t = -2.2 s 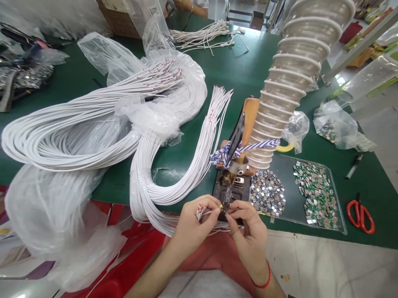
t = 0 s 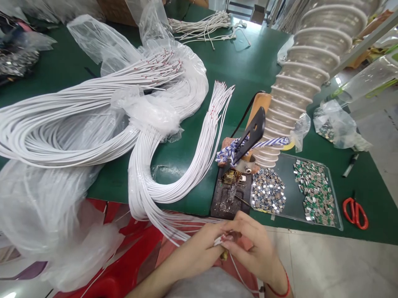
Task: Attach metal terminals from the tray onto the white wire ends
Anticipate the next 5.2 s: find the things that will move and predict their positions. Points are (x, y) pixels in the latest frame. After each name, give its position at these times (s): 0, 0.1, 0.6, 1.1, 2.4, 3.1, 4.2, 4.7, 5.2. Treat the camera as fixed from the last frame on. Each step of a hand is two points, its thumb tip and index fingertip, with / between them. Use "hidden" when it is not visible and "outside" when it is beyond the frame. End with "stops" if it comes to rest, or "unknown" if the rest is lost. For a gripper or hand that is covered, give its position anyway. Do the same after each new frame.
small metal terminal: (262, 290) (262, 291) (264, 290) hidden (266, 247) hidden hidden hidden hidden
small metal terminal: hidden hidden hidden hidden (271, 186) (228, 215) (230, 210) (230, 207) (229, 210)
left hand: (236, 240)/(240, 249) (235, 246)/(242, 250) (239, 244)/(231, 263) (237, 238)/(230, 239) (222, 216)/(223, 221) (221, 216)/(222, 224) (220, 207)/(221, 216) (219, 209)/(222, 220) (218, 209)/(220, 220)
right hand: (224, 236)/(221, 234) (224, 237)/(219, 242) (230, 237)/(229, 238) (234, 236)/(239, 245) (274, 191)/(268, 185) (228, 216)/(226, 217) (236, 209)/(237, 216) (232, 210)/(234, 219) (234, 213)/(235, 221)

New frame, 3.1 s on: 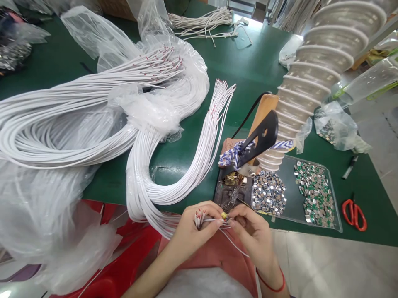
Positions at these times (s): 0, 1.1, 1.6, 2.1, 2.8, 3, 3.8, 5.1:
small metal terminal: (229, 218) (231, 212) (231, 209) (230, 212) stops
left hand: (222, 219)/(223, 227) (220, 209)/(221, 219) stops
right hand: (229, 219)/(227, 220) (238, 212)/(238, 219) (234, 212)/(236, 222) (234, 216)/(236, 223) (233, 214)/(233, 222) (231, 215)/(233, 222) (235, 220)/(233, 224) (231, 217)/(230, 222)

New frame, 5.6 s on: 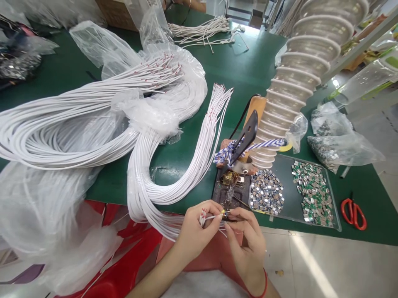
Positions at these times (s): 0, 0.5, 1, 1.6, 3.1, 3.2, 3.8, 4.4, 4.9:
left hand: (220, 214)/(218, 224) (229, 253)/(247, 248) unknown
right hand: (229, 223)/(224, 229) (243, 227)/(245, 235) (221, 246)/(218, 250) (229, 226)/(230, 241) (231, 215)/(226, 216) (238, 212)/(233, 216) (232, 210)/(233, 220) (231, 214)/(233, 224) (231, 216)/(232, 225)

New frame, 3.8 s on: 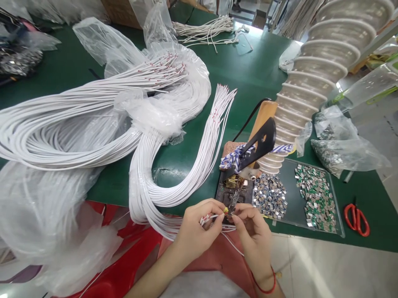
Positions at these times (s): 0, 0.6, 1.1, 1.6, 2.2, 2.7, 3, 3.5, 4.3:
small metal terminal: (232, 213) (231, 215) (231, 214) (228, 214) (227, 215) (234, 224) (235, 232) hidden hidden
left hand: (220, 214)/(223, 224) (219, 213)/(224, 223) (220, 214)/(223, 224) (218, 212)/(222, 223) (219, 213)/(222, 223) (226, 223)/(225, 234) (229, 227)/(231, 243) (243, 255)/(241, 272) (232, 260)/(223, 282)
right hand: (236, 215)/(237, 225) (235, 218)/(237, 228) (234, 220)/(236, 229) (233, 218)/(235, 229) (230, 218)/(232, 229) (238, 223)/(238, 225) (239, 231)/(234, 238) (229, 247)/(225, 250) (237, 262)/(231, 260)

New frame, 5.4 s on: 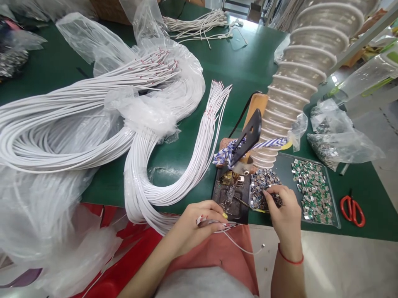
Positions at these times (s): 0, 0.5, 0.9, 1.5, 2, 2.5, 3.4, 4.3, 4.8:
small metal terminal: (263, 190) (235, 224) (229, 218) (232, 212) (229, 211) (227, 212) (231, 216) (226, 211) (225, 212)
left hand: (225, 225)/(231, 229) (224, 222)/(226, 230) (220, 217)/(220, 228) (218, 210)/(220, 223) (217, 211)/(220, 223) (216, 211)/(219, 222) stops
right hand: (267, 191)/(267, 196) (234, 222)/(236, 228) (230, 219)/(228, 221) (238, 211)/(237, 221) (234, 214)/(236, 222) (231, 216)/(232, 223) (236, 217)/(238, 228) (231, 214)/(229, 219) (230, 214)/(228, 220)

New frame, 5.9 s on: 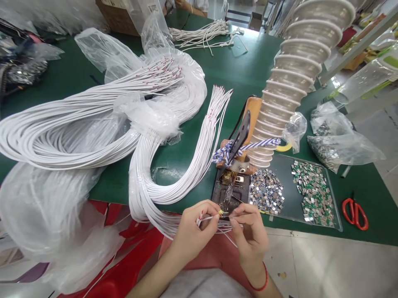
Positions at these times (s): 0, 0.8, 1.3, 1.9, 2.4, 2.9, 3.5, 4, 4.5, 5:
small metal terminal: (227, 217) (240, 239) hidden hidden hidden hidden (263, 248) (261, 245) hidden hidden
small metal terminal: hidden hidden hidden hidden hidden hidden hidden (258, 193) (232, 217) (229, 215)
left hand: (215, 214)/(217, 225) (220, 222)/(230, 235) (215, 210)/(218, 235) (226, 231)/(221, 255) (228, 231)/(218, 250) (227, 219)/(219, 236) (226, 228)/(228, 234) (230, 233)/(231, 235) (227, 218)/(228, 225) (222, 215)/(223, 224)
right hand: (234, 219)/(232, 225) (244, 232)/(239, 234) (220, 243)/(212, 247) (229, 235)/(226, 241) (229, 233)/(227, 239) (229, 220)/(228, 232) (262, 194)/(261, 194) (261, 192)/(259, 197) (232, 215)/(231, 220) (229, 215)/(229, 221)

